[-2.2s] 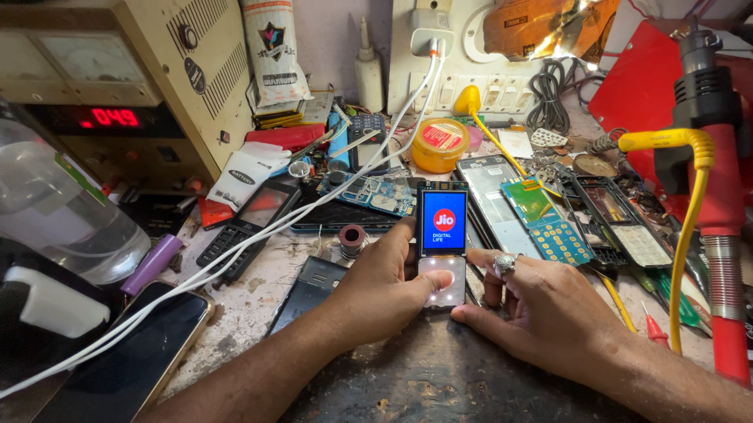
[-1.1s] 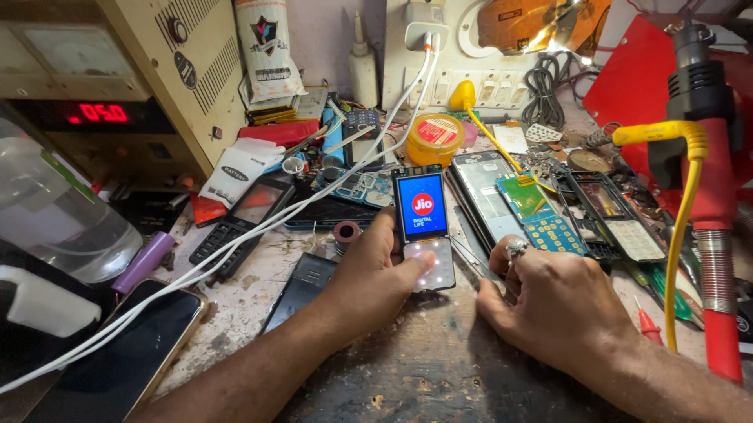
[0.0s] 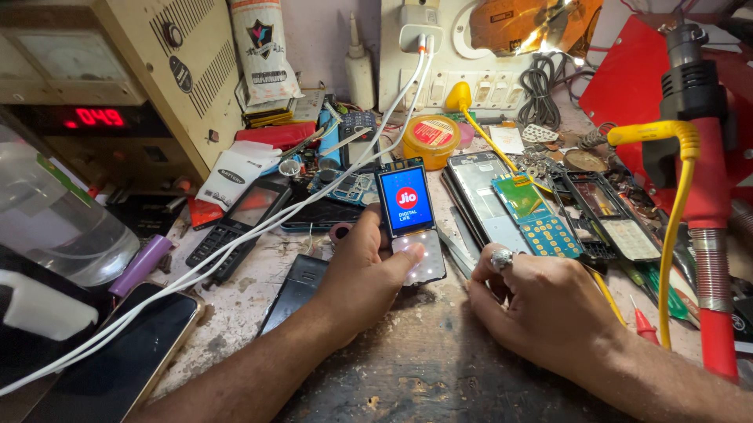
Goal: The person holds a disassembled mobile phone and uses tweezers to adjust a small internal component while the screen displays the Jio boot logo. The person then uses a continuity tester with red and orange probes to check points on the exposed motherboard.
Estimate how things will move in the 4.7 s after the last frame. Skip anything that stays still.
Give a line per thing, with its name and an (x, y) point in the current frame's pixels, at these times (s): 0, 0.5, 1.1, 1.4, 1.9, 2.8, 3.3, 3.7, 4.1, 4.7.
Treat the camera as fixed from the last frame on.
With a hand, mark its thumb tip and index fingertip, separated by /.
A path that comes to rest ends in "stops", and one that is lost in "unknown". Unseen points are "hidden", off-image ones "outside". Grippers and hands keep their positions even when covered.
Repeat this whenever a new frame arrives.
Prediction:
disassembled Jio phone with lit screen: (411, 224) (422, 219) (444, 225) (442, 227) (452, 237) stops
left hand: (419, 248)/(408, 230) (432, 245)/(426, 200) (438, 263)/(441, 212) (438, 261)/(441, 211) (446, 276)/(448, 217) (427, 279)/(451, 231) (428, 272)/(450, 244) (432, 274)/(446, 240) (435, 274)/(447, 227) (434, 274)/(446, 227)
right hand: (473, 287)/(480, 276) (468, 276)/(482, 258) (471, 273)/(448, 251) (461, 301)/(446, 244) (472, 271)/(444, 245) (484, 278)/(460, 257) (478, 270)/(453, 255) stops

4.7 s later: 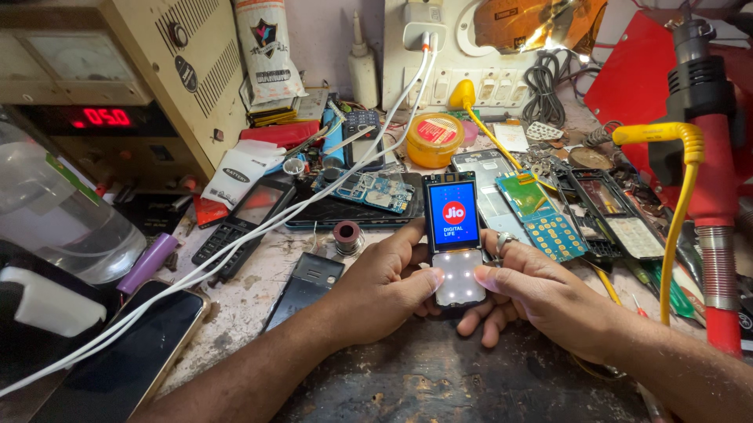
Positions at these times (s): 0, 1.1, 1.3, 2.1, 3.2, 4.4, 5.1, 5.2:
disassembled Jio phone with lit screen: (454, 241) (455, 241) (455, 241) (454, 240) (453, 241) (448, 243) (435, 287) (436, 290)
left hand: (438, 273)/(450, 225) (450, 282)/(454, 222) (449, 283)/(452, 221) (447, 282)/(448, 221) (446, 283)/(447, 221) (445, 270)/(442, 217) (441, 299)/(408, 222) (439, 301)/(406, 223)
right hand: (480, 268)/(456, 251) (478, 266)/(462, 257) (484, 269)/(462, 256) (481, 271)/(459, 253) (475, 267)/(459, 256) (480, 276)/(454, 257) (470, 281)/(482, 250) (468, 281)/(482, 256)

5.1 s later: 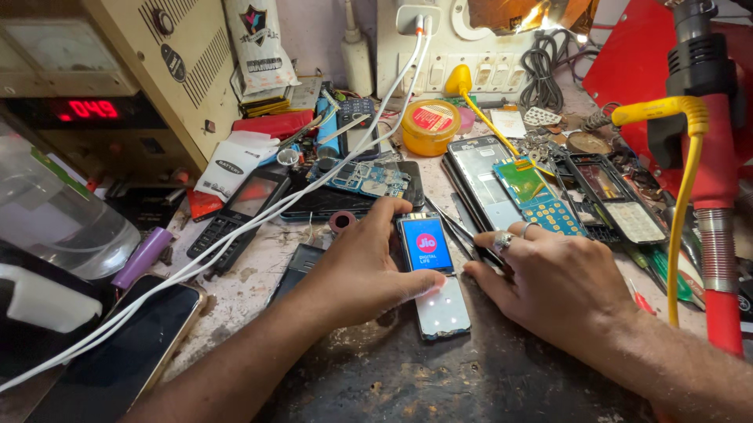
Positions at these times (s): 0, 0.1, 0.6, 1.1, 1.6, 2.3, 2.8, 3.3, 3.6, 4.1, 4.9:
blue phone motherboard with gold keypad contacts: (535, 200) (535, 200) (535, 200) (538, 203) (536, 199) (534, 160) (470, 291) (468, 320) stops
red test probe: (642, 303) (642, 303) (642, 303) (642, 303) (642, 303) (642, 303) (642, 303) (642, 303) (642, 303) (662, 348) (564, 295)
orange test probe with indicator light: hidden hidden (660, 408) (660, 408) (660, 408) (660, 408) (660, 408) (660, 408) (660, 408) (652, 395) outside
translucent keypad dome sheet: (384, 182) (384, 182) (384, 182) (389, 188) (355, 194) (351, 226) stops
left hand: (439, 288)/(405, 212) (437, 290)/(404, 213) (393, 198)/(389, 156) (360, 201)/(365, 204) (335, 184)/(354, 175) (460, 358)/(463, 274) (427, 292)/(379, 281) (427, 218)/(393, 233) (456, 247)/(425, 221) (438, 229)/(424, 213) (432, 210)/(454, 162)
right hand: (468, 269)/(480, 238) (466, 270)/(480, 245) (486, 232)/(490, 222) (554, 182)/(548, 169) (521, 228)/(543, 187) (569, 182)/(564, 156) (474, 289)/(455, 228) (576, 249)/(571, 242) (639, 344)/(656, 324) (647, 410)/(638, 372) (565, 314)/(559, 288)

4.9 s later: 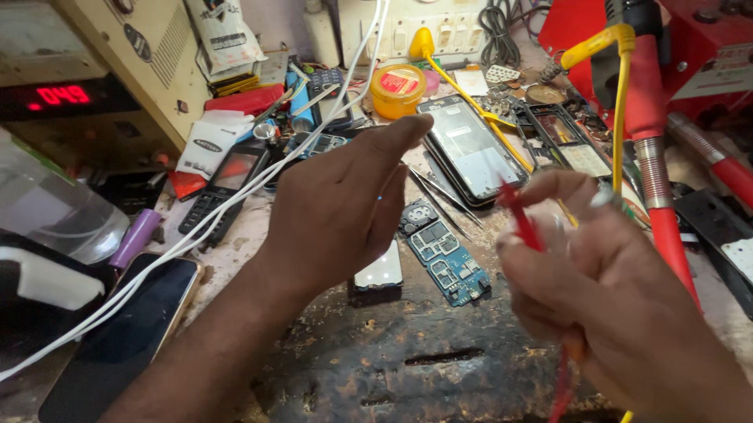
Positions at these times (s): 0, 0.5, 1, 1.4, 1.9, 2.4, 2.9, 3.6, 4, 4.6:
red test probe: (524, 223) (453, 164) (498, 252) (407, 252) (424, 242) (459, 263) (378, 201) (353, 160) (344, 156) (340, 154)
orange test probe with indicator light: (569, 317) (487, 207) (512, 234) (486, 228) (472, 350) (525, 223) (618, 223) (522, 280) (574, 240) (514, 188)
small round metal tin: (553, 257) (553, 257) (553, 257) (553, 257) (553, 257) (553, 257) (553, 257) (545, 241) (542, 235) hidden
left hand: (405, 165)/(419, 115) (442, 196)/(485, 176) (471, 228)/(473, 204) (420, 164)/(429, 147) (403, 149)/(417, 132) (419, 255)/(424, 250) (391, 192)/(392, 159) (370, 158)/(388, 149) (363, 150)/(382, 148) (364, 148)/(379, 147)
right hand: (527, 243)/(522, 222) (481, 123)/(434, 143) (506, 164)/(433, 162) (449, 257)/(458, 256) (504, 342)/(453, 329) (530, 222)/(498, 212) (575, 203)/(574, 176) (487, 286)/(492, 247) (544, 264)/(555, 226) (495, 192)/(499, 171)

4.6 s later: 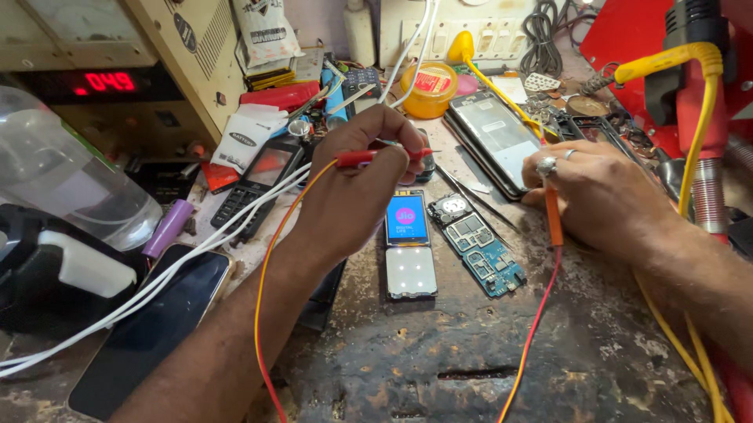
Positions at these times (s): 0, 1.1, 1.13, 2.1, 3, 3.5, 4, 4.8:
red test probe: (379, 156) (419, 218) (418, 219) (413, 216) stops
orange test probe with indicator light: (552, 202) (519, 252) (520, 250) (595, 235) (580, 214) (581, 215) (583, 212) (578, 191)
left hand: (399, 151)/(414, 151) (437, 240)/(442, 228) (438, 238)/(442, 227) (434, 235)/(436, 223) stops
right hand: (525, 204)/(531, 182) (481, 294)/(503, 236) (484, 286)/(503, 230) (557, 247)/(556, 231) (545, 234)/(527, 223) (544, 236)/(529, 227) (544, 231)/(526, 221) (548, 225)/(531, 231)

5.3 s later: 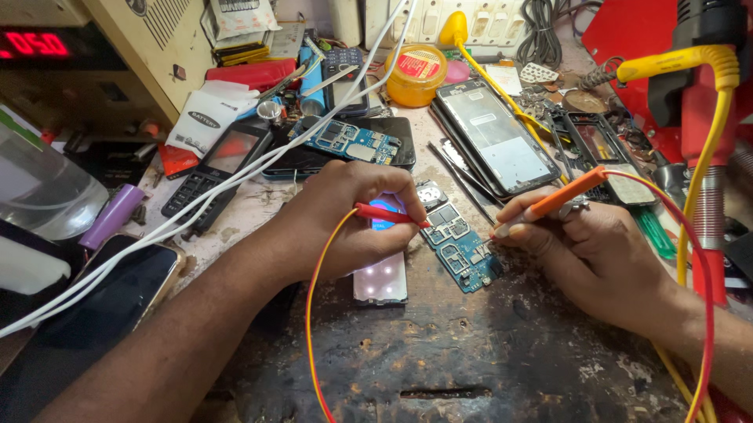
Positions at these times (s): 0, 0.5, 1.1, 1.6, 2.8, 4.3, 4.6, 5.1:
orange test probe with indicator light: (551, 203) (551, 203) (550, 202) (550, 203) (552, 201) (584, 253) (584, 255) (584, 280)
right hand: (516, 236)/(503, 232) (515, 238)/(503, 234) (517, 236)/(504, 235) (517, 237)/(510, 233) (515, 236)/(502, 234) (535, 268)/(532, 257) (524, 268)/(524, 258) (519, 285)/(525, 271)

